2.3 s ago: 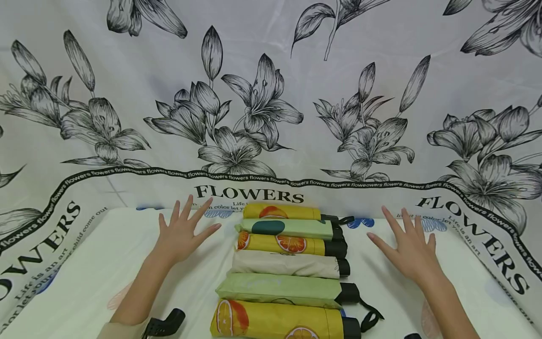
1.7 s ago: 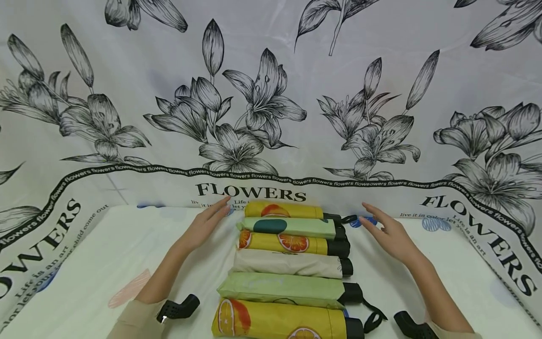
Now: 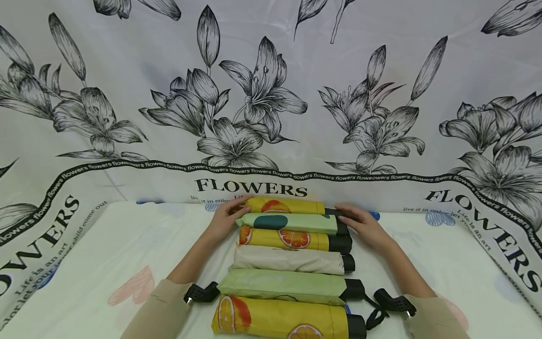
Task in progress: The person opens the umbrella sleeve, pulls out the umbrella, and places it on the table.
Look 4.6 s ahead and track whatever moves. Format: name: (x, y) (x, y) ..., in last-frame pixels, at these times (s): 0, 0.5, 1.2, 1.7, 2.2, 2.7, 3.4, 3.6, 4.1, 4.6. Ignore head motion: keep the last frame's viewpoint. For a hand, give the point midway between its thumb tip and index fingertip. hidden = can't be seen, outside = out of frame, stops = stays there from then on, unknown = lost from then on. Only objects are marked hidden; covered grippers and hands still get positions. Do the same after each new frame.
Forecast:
yellow and black folding umbrella: (331, 212) (331, 212) (333, 212) (336, 210) (337, 210) (338, 211) (344, 212) (344, 212) (346, 212) (350, 213)
right hand: (333, 213) (333, 213) (335, 214) (342, 212) (340, 213) (343, 213) (354, 214) (355, 214) (359, 215) (366, 216)

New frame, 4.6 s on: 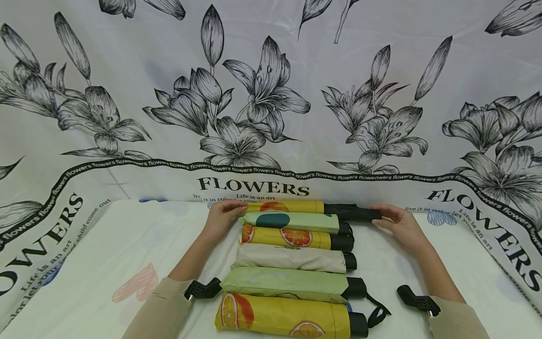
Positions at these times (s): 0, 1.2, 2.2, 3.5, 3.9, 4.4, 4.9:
yellow and black folding umbrella: (351, 212) (361, 215) (368, 215) (370, 216) (370, 216) (377, 217) (389, 216)
right hand: (368, 215) (388, 218) (397, 219) (357, 211) (355, 218) (363, 217) (378, 217)

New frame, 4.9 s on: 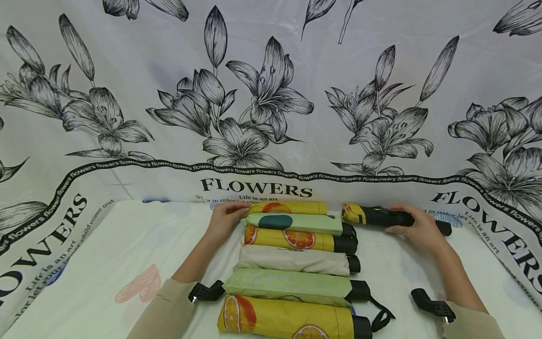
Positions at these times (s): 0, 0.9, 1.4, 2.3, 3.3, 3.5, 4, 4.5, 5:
yellow and black folding umbrella: (393, 218) (405, 220) (405, 220) (407, 223) stops
left hand: (244, 208) (244, 207) (244, 208) (242, 205) (244, 217) (244, 219) stops
right hand: (382, 219) (395, 221) (394, 221) (394, 221) (372, 212) (364, 215) (352, 223) (345, 228) (343, 230)

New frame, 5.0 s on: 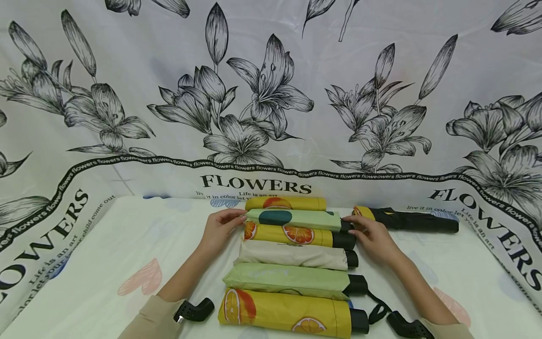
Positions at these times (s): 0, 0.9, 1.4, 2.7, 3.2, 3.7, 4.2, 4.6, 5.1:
green and black folding umbrella: (346, 225) (349, 225) (349, 226) (362, 228) (371, 229) (378, 230) stops
right hand: (342, 226) (350, 227) (344, 227) (364, 231) (385, 234) (403, 233) (410, 235) (407, 238) (395, 221)

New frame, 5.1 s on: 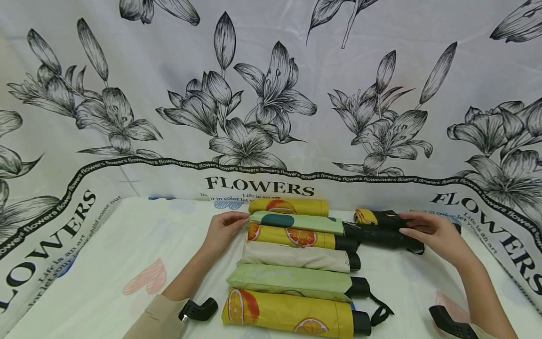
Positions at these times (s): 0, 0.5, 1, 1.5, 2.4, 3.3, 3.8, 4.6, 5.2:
green and black folding umbrella: (381, 235) (380, 233) (379, 235) (379, 235) (380, 234) (383, 234) (384, 234) (387, 233) (396, 229)
right hand: (397, 223) (365, 230) (359, 236) (360, 236) (365, 237) (371, 236) (366, 239) (366, 236) (379, 233)

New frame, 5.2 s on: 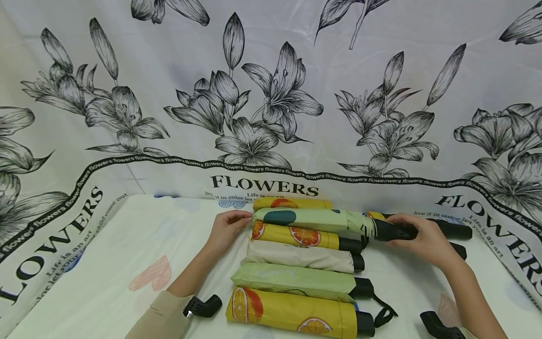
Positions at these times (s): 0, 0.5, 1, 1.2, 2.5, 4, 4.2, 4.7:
green and black folding umbrella: (401, 231) (416, 229) (429, 233) (429, 238) (420, 239) stops
right hand: (383, 234) (401, 231) (415, 237) (415, 242) (405, 241) (406, 240) (406, 239) (408, 233)

